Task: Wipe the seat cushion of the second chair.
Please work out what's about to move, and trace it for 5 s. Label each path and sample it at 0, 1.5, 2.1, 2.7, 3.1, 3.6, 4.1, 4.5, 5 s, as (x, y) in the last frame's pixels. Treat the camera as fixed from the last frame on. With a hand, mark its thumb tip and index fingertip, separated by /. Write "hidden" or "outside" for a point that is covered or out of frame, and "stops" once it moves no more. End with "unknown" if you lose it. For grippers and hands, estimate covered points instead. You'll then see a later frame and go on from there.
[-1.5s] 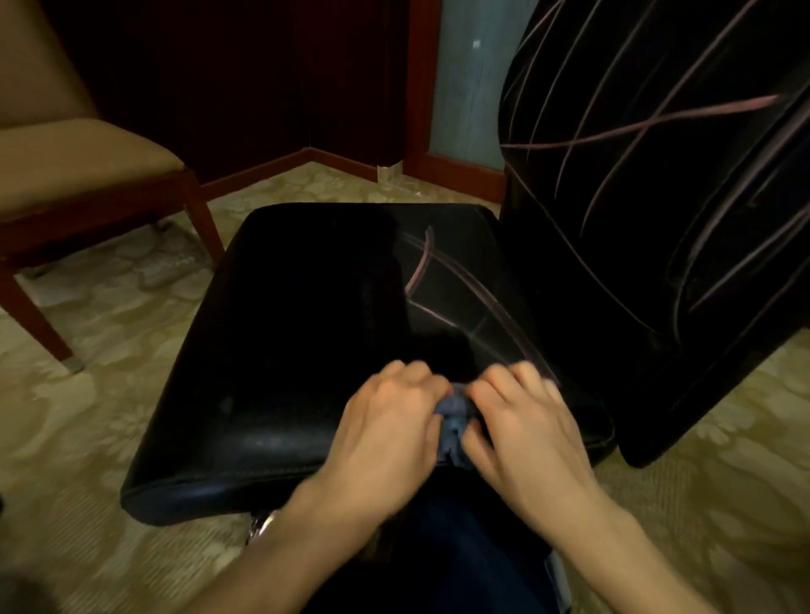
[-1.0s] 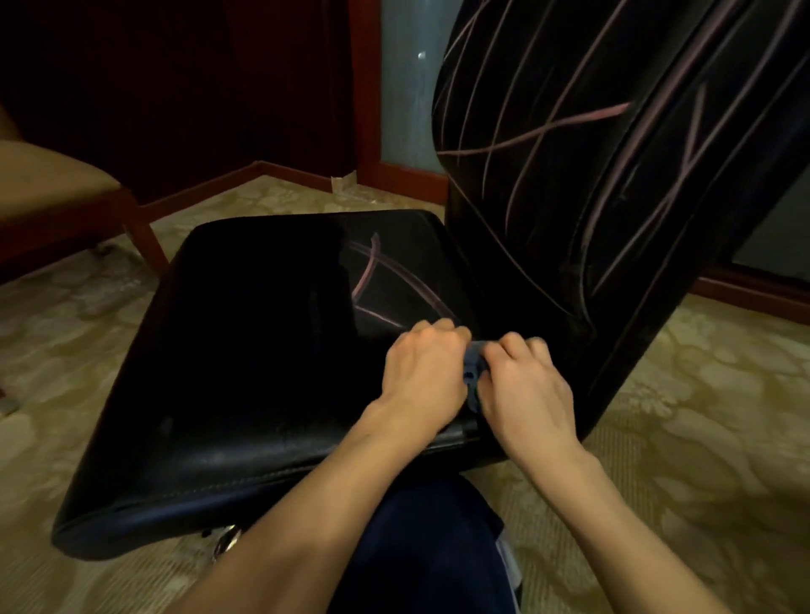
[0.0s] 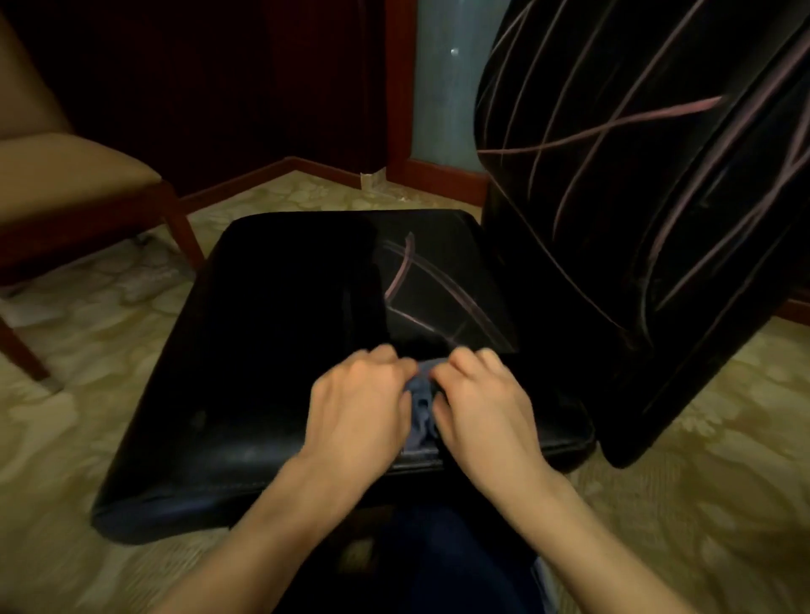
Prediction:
blue cleaning cloth: (423, 405) (399, 216) (414, 240) (422, 336) (426, 393) (485, 394) (460, 294) (445, 230) (442, 211)
left hand: (410, 388)/(417, 376) (382, 211)/(387, 200) (399, 234)/(404, 227) (410, 329)/(413, 321) (414, 372)/(430, 353) (470, 367)/(480, 361) (450, 283)/(453, 278) (434, 227)/(436, 224) (429, 205)/(434, 198)
right hand: (438, 396)/(439, 397) (405, 212)/(406, 210) (420, 236)/(417, 231) (427, 326)/(423, 320) (434, 388)/(429, 371) (492, 411)/(497, 397) (467, 285)/(467, 278) (448, 231)/(451, 228) (451, 203)/(446, 203)

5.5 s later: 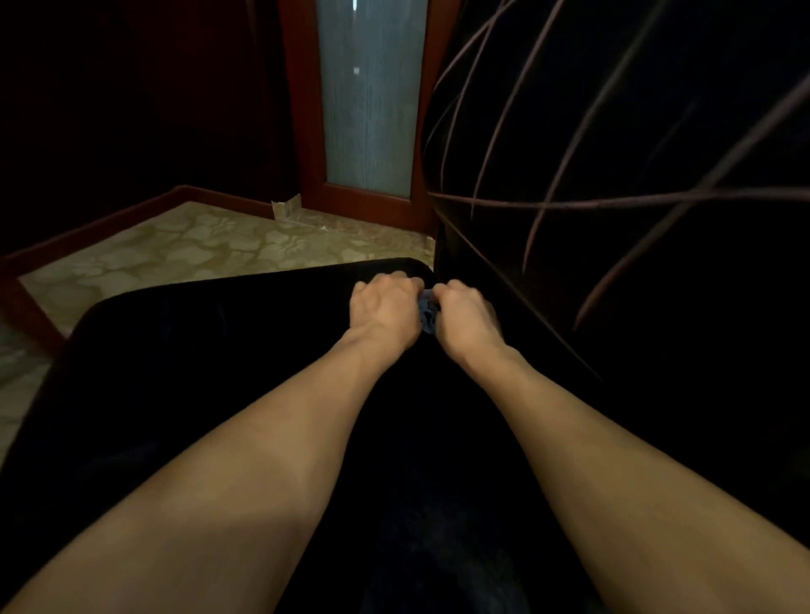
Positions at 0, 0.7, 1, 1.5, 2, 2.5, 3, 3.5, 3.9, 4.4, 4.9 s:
blue cleaning cloth: (428, 310) (484, 532) (443, 526) (277, 347) (180, 299) (90, 456) outside outside outside outside outside
black office chair with pink chalk marks: (456, 405) (456, 405) (456, 405) (456, 405) (456, 405) (456, 405) (434, 373) (397, 362) (395, 369) (341, 364) (274, 402)
left hand: (412, 306)/(419, 294) (468, 539)/(475, 508) (436, 530)/(432, 491) (258, 333)/(267, 321) (163, 285)/(175, 271) (62, 448)/(86, 422) outside outside outside outside outside
right hand: (442, 301)/(432, 298) (508, 544)/(496, 533) (457, 511)/(444, 490) (285, 335)/(276, 322) (199, 278)/(194, 274) (104, 426)/(110, 405) outside outside outside outside outside

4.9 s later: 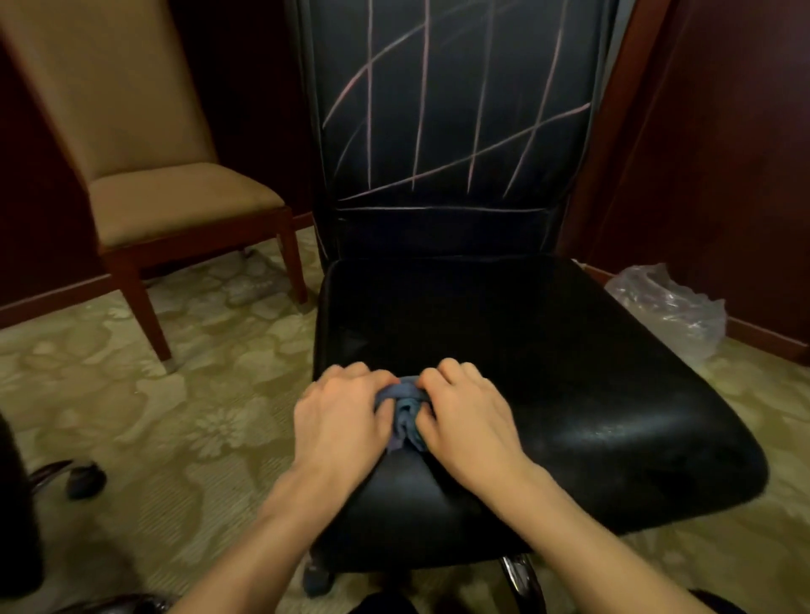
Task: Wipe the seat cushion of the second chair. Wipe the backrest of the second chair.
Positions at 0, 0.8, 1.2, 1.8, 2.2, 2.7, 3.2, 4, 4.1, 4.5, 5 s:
blue cleaning cloth: (404, 409) (445, 425) (451, 325) (444, 237) (456, 221) (438, 233) (395, 269) (291, 354) (286, 367) (306, 415) (310, 410)
black office chair with pink chalk marks: (456, 291) (430, 286) (407, 280) (422, 320) (423, 309) (423, 309) (423, 309) (423, 309) (423, 309) (409, 300) (404, 304)
left hand: (393, 391)/(399, 373) (429, 406)/(430, 392) (436, 304)/(444, 295) (430, 229)/(433, 225) (443, 220)/(446, 222) (422, 234)/(423, 231) (380, 265)/(378, 263) (278, 355)/(274, 336) (280, 382)/(273, 361) (315, 442)/(316, 424) (321, 439)/(316, 420)
right hand: (421, 414)/(425, 399) (451, 421)/(448, 407) (458, 316)/(459, 307) (448, 240)/(452, 236) (460, 225)/(457, 223) (435, 237)/(428, 234) (393, 265)/(386, 262) (302, 348)/(297, 342) (299, 361)/(295, 355) (318, 422)/(310, 415) (316, 425)/(306, 415)

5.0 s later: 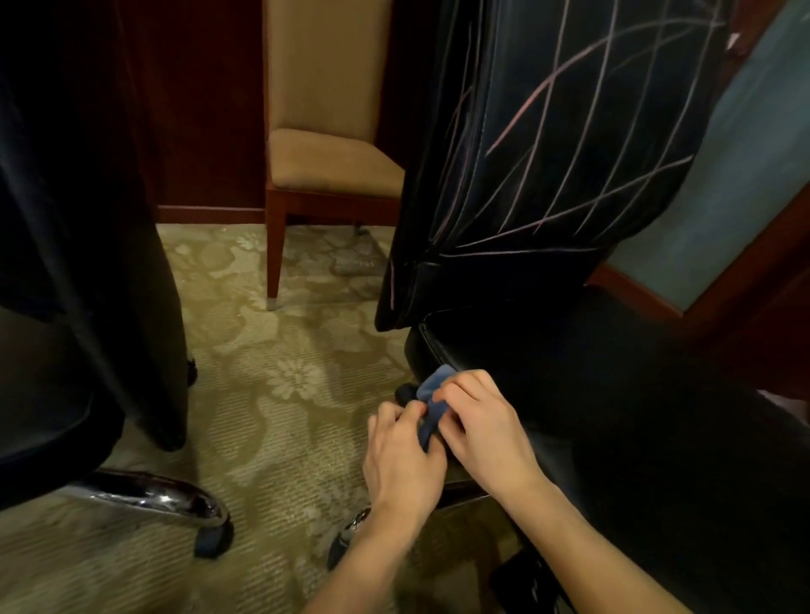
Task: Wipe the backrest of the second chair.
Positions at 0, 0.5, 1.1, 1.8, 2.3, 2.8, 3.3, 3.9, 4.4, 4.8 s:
blue cleaning cloth: (432, 400) (448, 439) (453, 424) (434, 370) (438, 356) (378, 289) (380, 330) (384, 305) (419, 277) (427, 287)
black office chair with pink chalk marks: (532, 335) (524, 340) (513, 345) (519, 336) stops
left hand: (431, 431)/(429, 411) (432, 446)/(430, 411) (443, 435)/(445, 396) (430, 384)/(427, 363) (432, 343)/(434, 336) (368, 274)/(363, 257) (384, 325)/(370, 320) (386, 299)/(378, 288) (404, 275)/(395, 275) (410, 289)/(387, 290)
right hand: (436, 416)/(430, 402) (466, 457)/(460, 437) (467, 435)/(466, 418) (445, 386)/(449, 368) (442, 391)/(450, 374) (385, 325)/(399, 310) (402, 333)/(410, 321) (401, 320)/(406, 307) (436, 293)/(439, 278) (464, 289)/(462, 294)

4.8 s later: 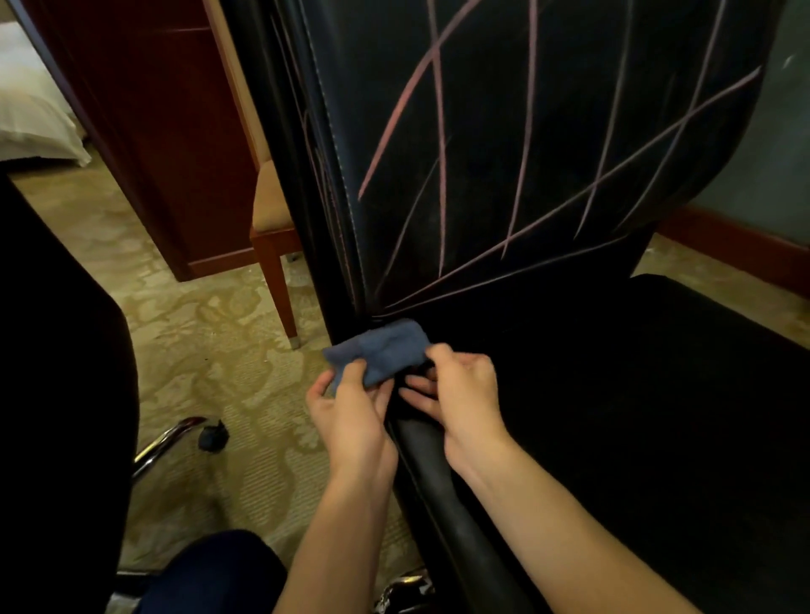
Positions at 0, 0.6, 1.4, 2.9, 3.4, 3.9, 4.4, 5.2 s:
blue cleaning cloth: (380, 352) (398, 377) (405, 416) (376, 340) (417, 310) (406, 268) (559, 252) (738, 301)
black office chair with pink chalk marks: (557, 348) (557, 348) (557, 348) (557, 348) (562, 347) (582, 345) (629, 361) (675, 427)
left hand: (357, 361)/(340, 361) (394, 397)/(387, 366) (389, 434)/(383, 391) (368, 345)/(364, 339) (413, 314)/(401, 305) (395, 270)/(389, 258) (543, 254)/(536, 243) (712, 302)/(716, 291)
right hand: (424, 349)/(427, 351) (426, 376)/(424, 356) (436, 422)/(426, 405) (400, 341)/(407, 334) (443, 311)/(448, 305) (432, 279)/(434, 274) (585, 259)/(589, 254) (758, 326)/(774, 319)

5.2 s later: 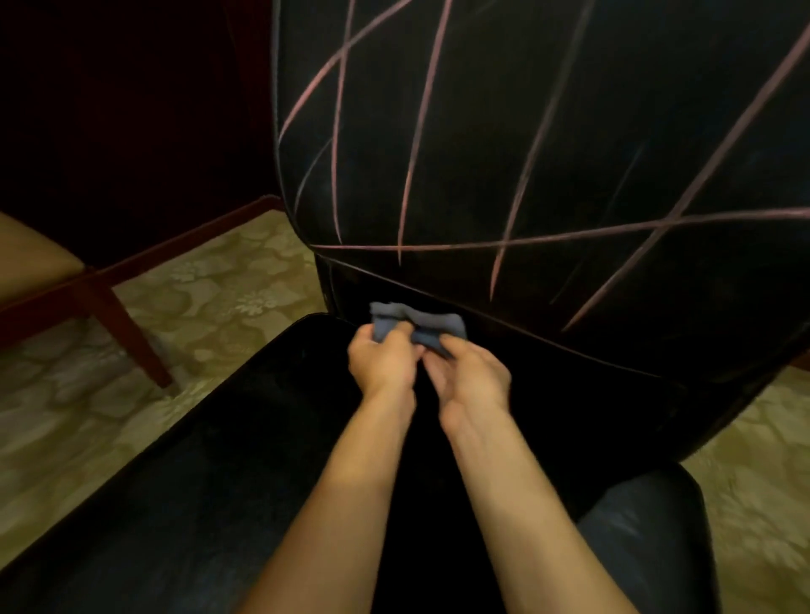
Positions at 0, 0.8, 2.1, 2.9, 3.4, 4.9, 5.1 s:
blue cleaning cloth: (418, 324) (730, 434) (748, 573) outside outside hidden hidden
black office chair with pink chalk marks: (437, 424) (443, 399) (481, 453) (556, 511) (559, 510) outside outside
left hand: (402, 329)/(399, 320) (695, 431)/(688, 428) (697, 527)/(705, 535) outside outside unknown
right hand: (438, 343)/(444, 335) (779, 444)/(793, 459) outside outside outside unknown

